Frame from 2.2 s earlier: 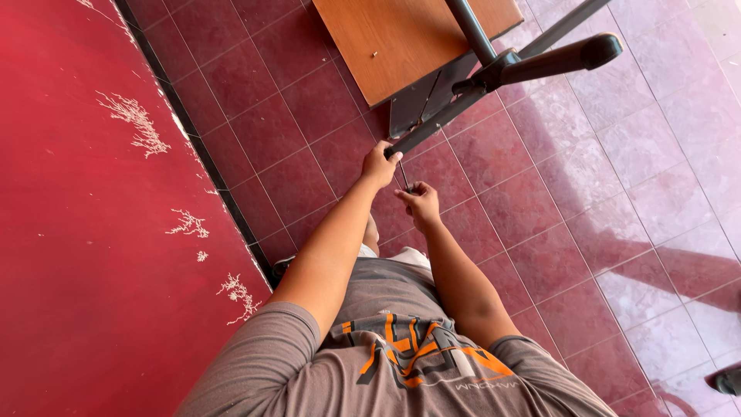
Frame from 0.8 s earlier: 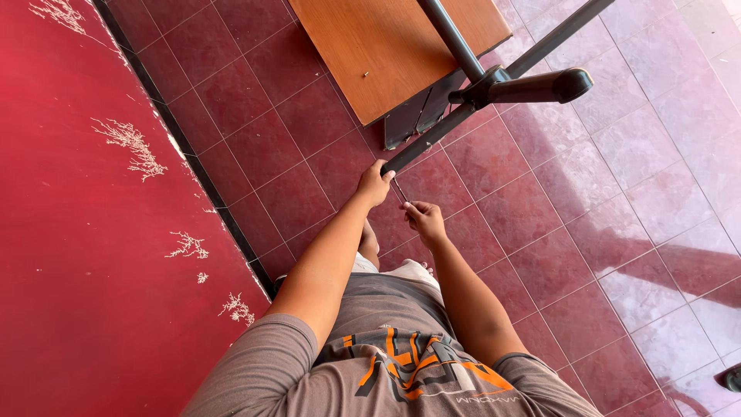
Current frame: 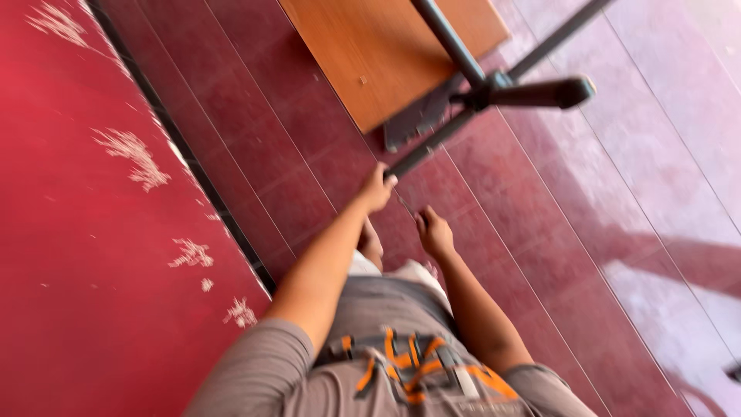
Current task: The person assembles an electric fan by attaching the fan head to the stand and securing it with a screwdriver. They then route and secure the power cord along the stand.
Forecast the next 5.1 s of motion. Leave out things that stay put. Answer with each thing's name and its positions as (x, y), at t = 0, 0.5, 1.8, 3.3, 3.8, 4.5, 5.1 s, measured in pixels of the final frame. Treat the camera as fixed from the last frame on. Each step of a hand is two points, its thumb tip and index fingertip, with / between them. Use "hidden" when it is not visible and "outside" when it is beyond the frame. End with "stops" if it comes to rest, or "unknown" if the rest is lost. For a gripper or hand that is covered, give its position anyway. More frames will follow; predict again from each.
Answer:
gray pedestal fan: (469, 67) (472, 75) (446, 95) (427, 143) stops
black-handled screwdriver: (415, 215) (410, 204) (387, 229) (366, 223) stops
left hand: (392, 174)/(384, 165) (397, 187)/(386, 172) (368, 197)/(357, 183) (366, 183)/(367, 183) stops
right hand: (412, 213)/(416, 213) (410, 204)/(412, 202) (387, 232)/(386, 223) (364, 224)/(369, 215) stops

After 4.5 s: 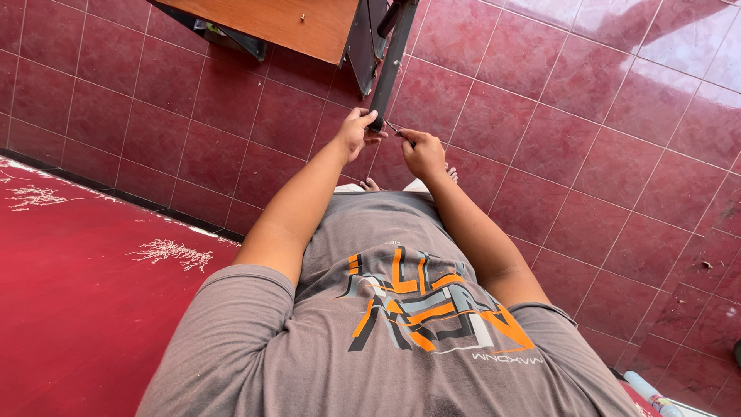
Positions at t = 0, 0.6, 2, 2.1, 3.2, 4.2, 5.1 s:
gray pedestal fan: (398, 29) (399, 30) outside outside outside stops
black-handled screwdriver: (404, 137) (403, 138) (406, 125) (408, 126) (411, 122) (412, 116) (409, 115)
right hand: (404, 139)/(400, 130) (404, 141)/(399, 132) (406, 129)/(408, 126) (406, 129)/(408, 134) (406, 124)/(412, 126) (407, 118)/(409, 117) (412, 119)/(409, 115)

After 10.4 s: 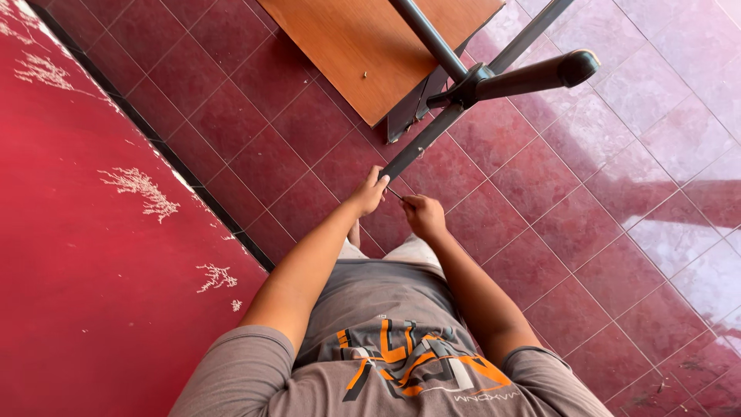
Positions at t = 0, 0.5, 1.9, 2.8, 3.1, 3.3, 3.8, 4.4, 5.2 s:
gray pedestal fan: (448, 61) (451, 67) (448, 64) outside outside outside outside outside outside
black-handled screwdriver: (403, 199) (405, 198) (402, 204) (357, 1) (380, 12) (379, 10) outside outside outside
left hand: (388, 176)/(387, 175) (384, 174)/(386, 174) (390, 181)/(389, 173) outside outside outside outside outside outside
right hand: (402, 201)/(403, 200) (405, 199)/(408, 199) (395, 208)/(406, 210) (363, 8)/outside (388, 4)/outside (387, 1)/outside outside outside outside

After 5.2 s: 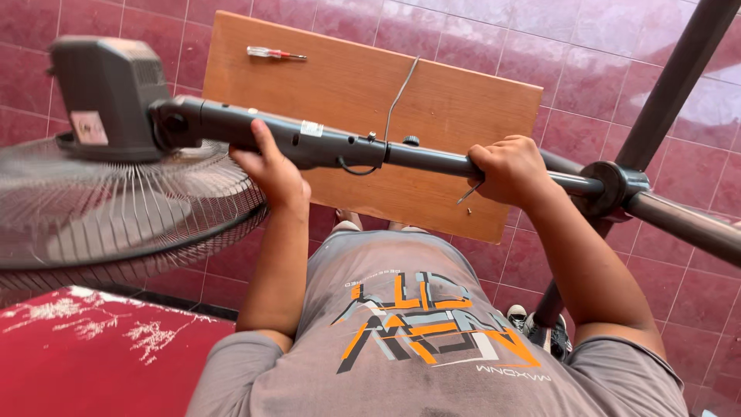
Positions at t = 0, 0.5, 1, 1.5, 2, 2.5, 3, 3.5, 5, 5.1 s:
gray pedestal fan: (368, 152) (368, 139) (365, 140) (368, 131) (370, 128) (368, 131) (368, 130) (386, 113) stops
black-handled screwdriver: (475, 186) (468, 156) (454, 146) (446, 135) (442, 132) (434, 142) (452, 172) (447, 220) (590, 308) (612, 308)
left hand: (256, 127)/(246, 123) (292, 111)/(275, 114) (303, 104)/(275, 116) (307, 93)/(291, 107) (310, 95)/(292, 112) (305, 104)/(287, 104) (303, 105)/(285, 103) (393, 188)/(387, 174) (553, 268)/(557, 261) (553, 268)/(562, 265)
right hand: (472, 174)/(482, 167) (469, 163)/(468, 155) (456, 158)/(453, 150) (443, 137)/(445, 124) (443, 132)/(448, 122) (439, 140)/(446, 132) (452, 155)/(453, 152) (448, 210)/(447, 199) (573, 309)/(571, 306) (588, 310)/(588, 309)

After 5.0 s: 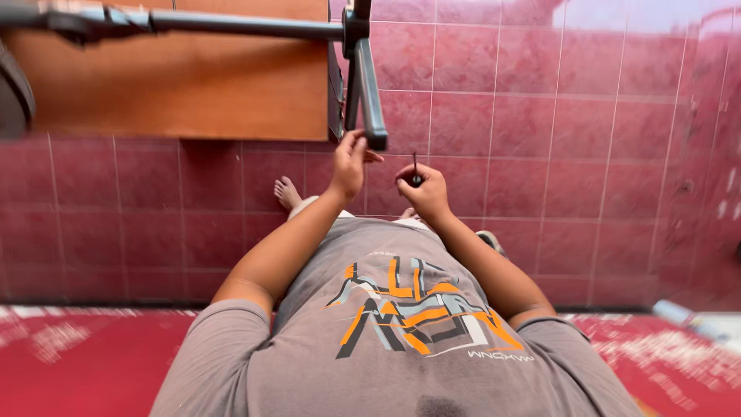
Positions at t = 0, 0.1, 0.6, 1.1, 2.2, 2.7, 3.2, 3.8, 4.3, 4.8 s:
gray pedestal fan: (232, 23) (232, 23) (342, 60) (338, 35) (324, 29) (325, 30) (318, 33) (310, 31) stops
black-handled screwdriver: (416, 176) (432, 168) (424, 131) (411, 117) (403, 112) (397, 116) stops
right hand: (399, 181)/(398, 179) (409, 176)/(410, 175) (396, 143)/(397, 140) (387, 135)/(388, 133) (388, 133)/(388, 128) (387, 131)/(388, 127) (387, 136)/(390, 132) (384, 134)/(388, 128) (387, 138)/(385, 135) (385, 135)/(388, 135)

